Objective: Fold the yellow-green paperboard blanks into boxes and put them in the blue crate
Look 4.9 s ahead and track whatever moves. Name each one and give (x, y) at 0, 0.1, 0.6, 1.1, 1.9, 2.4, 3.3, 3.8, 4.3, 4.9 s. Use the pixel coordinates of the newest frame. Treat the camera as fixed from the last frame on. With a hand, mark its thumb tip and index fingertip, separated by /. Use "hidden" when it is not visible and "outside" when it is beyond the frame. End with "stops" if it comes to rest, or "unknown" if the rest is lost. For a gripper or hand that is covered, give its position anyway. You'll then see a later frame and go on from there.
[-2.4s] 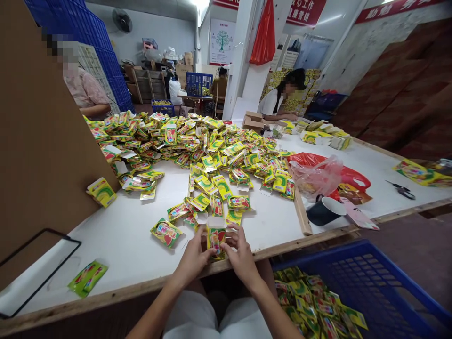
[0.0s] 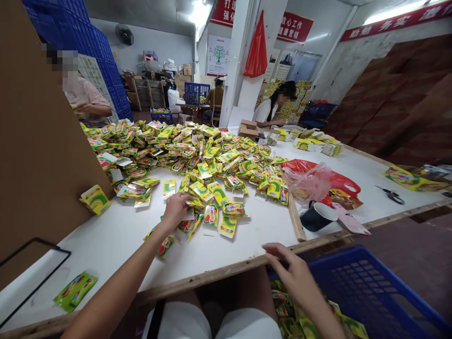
yellow-green paperboard box: (195, 202) (197, 205) (209, 250) (209, 251) (210, 253) hidden hidden hidden hidden hidden
yellow-green paperboard box: (234, 209) (234, 209) (234, 209) (234, 209) (234, 209) (234, 208) (201, 256) (200, 257) (200, 255) hidden
yellow-green paperboard box: (162, 244) (162, 244) (162, 244) (162, 244) (162, 244) (162, 244) (162, 244) (162, 244) (162, 244) (156, 258)
left hand: (187, 204)/(194, 199) (193, 202)/(198, 199) (203, 245)/(203, 235) (206, 243)/(207, 231) (207, 242)/(208, 235) (210, 243)/(212, 240) (199, 245)/(201, 241) (199, 241)/(201, 240) (200, 244)/(202, 240) (161, 261)/(164, 252)
right hand: (270, 254)/(266, 249) (249, 244)/(243, 239) (215, 243)/(217, 233) (212, 234)/(210, 230) (216, 238)/(214, 238) (241, 217)/(243, 213) (204, 237)/(202, 241) (204, 237)/(201, 240) (204, 241)/(201, 242) (227, 250)/(224, 251)

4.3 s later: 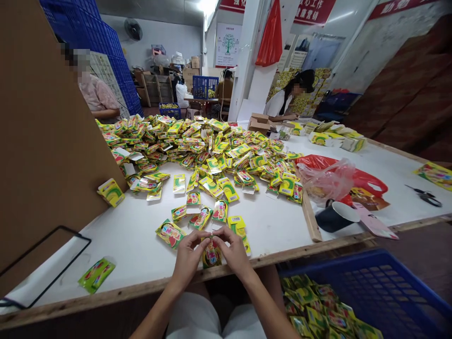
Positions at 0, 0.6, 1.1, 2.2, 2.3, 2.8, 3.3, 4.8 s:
yellow-green paperboard box: (170, 234) (169, 252) (203, 255) (205, 255) (204, 255) hidden hidden hidden
yellow-green paperboard box: (239, 233) (239, 233) (239, 233) (239, 233) (239, 233) (239, 233) (222, 240) (212, 249)
left hand: (210, 241)/(213, 237) (172, 255)/(175, 246) (203, 247)/(205, 240) (204, 244)/(205, 239) (203, 245)/(203, 234) (206, 244)/(207, 240) (215, 247)/(208, 223) (210, 242)/(203, 226)
right hand: (214, 238)/(212, 239) (239, 248)/(236, 249) (213, 246)/(208, 238) (208, 242)/(205, 240) (209, 242)/(206, 240) (253, 240)/(257, 230) (225, 251)/(223, 226) (214, 237)/(217, 238)

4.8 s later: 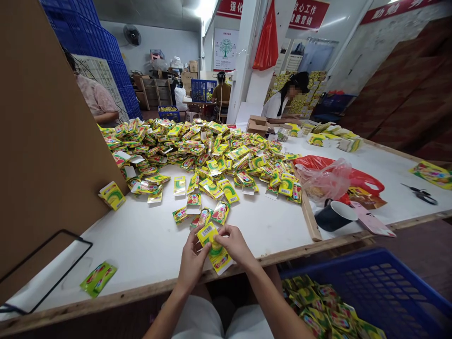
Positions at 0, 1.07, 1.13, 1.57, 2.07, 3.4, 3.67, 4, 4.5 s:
yellow-green paperboard box: (214, 248) (197, 261) stops
left hand: (211, 241)/(204, 226) (186, 228)/(204, 232) (186, 228)/(205, 232) (188, 229)/(204, 241) (188, 229)/(206, 227) (192, 229)/(200, 224) (190, 229)/(200, 224) (188, 228)/(199, 225) (182, 231)/(200, 235)
right hand: (216, 236)/(218, 237) (203, 251)/(199, 233) (202, 251)/(199, 234) (202, 246)/(194, 232) (205, 253)/(196, 241) (206, 244)/(211, 242) (207, 245)/(212, 247) (206, 243)/(211, 248) (202, 247)/(207, 250)

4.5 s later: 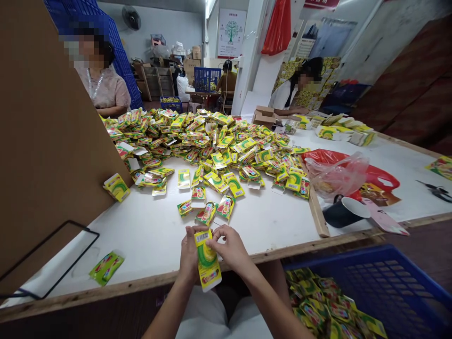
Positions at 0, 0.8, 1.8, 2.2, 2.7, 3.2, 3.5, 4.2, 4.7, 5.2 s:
yellow-green paperboard box: (207, 258) (230, 235) (229, 244) (227, 242) (227, 243) hidden hidden hidden hidden hidden
yellow-green paperboard box: (225, 207) (225, 207) (225, 207) (225, 207) (225, 207) (225, 207) (227, 210) (231, 241) stops
left hand: (188, 225)/(206, 229) (226, 236)/(219, 223) (226, 230)/(227, 229) (226, 226)/(226, 224) (227, 232)/(226, 226) (240, 225)/(236, 217) (233, 222)/(232, 219) (232, 235)/(232, 226) (231, 233)/(234, 227) (228, 228)/(229, 227)
right hand: (208, 241)/(213, 244) (231, 237)/(230, 229) (232, 225)/(226, 226) (229, 222)/(226, 224) (230, 231)/(227, 228) (289, 245)/(281, 242) (267, 238)/(260, 236) (240, 231)/(237, 226) (238, 230)/(233, 227) (235, 224)/(232, 227)

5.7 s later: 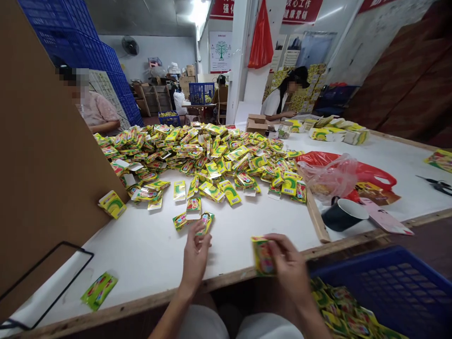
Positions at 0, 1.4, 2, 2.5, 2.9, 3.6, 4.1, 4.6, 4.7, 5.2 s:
yellow-green paperboard box: (194, 206) (219, 256) (217, 258) (228, 255) hidden hidden hidden hidden hidden hidden
yellow-green paperboard box: (205, 224) (205, 224) (205, 224) (205, 224) (205, 222) (221, 254) stops
left hand: (209, 234)/(203, 222) (217, 247)/(220, 242) (214, 241)/(214, 239) (207, 242)/(208, 235) (205, 233)/(204, 228) (216, 249)/(212, 235) (215, 243)/(216, 234) (216, 240)/(216, 238) (215, 239)/(217, 239) (221, 252)/(218, 236)
right hand: (270, 244)/(265, 241) (227, 241)/(223, 242) (219, 238)/(217, 238) (238, 243)/(235, 243) (297, 262)/(293, 260) (228, 246)/(226, 236) (224, 235)/(221, 232) (221, 236)/(219, 238) (221, 235)/(219, 239) (223, 248)/(221, 238)

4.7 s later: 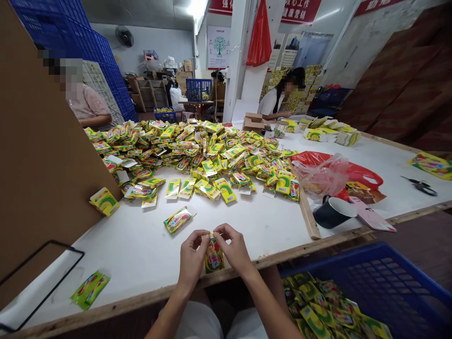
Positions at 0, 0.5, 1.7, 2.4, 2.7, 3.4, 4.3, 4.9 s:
yellow-green paperboard box: (177, 220) (177, 220) (215, 252) (215, 253) (215, 253) (251, 252) hidden hidden
yellow-green paperboard box: (225, 190) (225, 190) (225, 190) (225, 190) (225, 190) (225, 190) (227, 197) (209, 248)
left hand: (210, 236)/(211, 236) (215, 249)/(212, 233) (213, 248)/(209, 234) (213, 240)/(212, 236) (212, 239)/(213, 238) (210, 246)/(208, 233) (205, 239)/(202, 233) (208, 242)/(203, 229)
right hand: (216, 233)/(214, 236) (217, 245)/(215, 236) (220, 243)/(219, 233) (219, 237)/(216, 236) (218, 235)/(217, 237) (257, 241)/(253, 237) (226, 207)/(229, 198) (219, 240)/(218, 227)

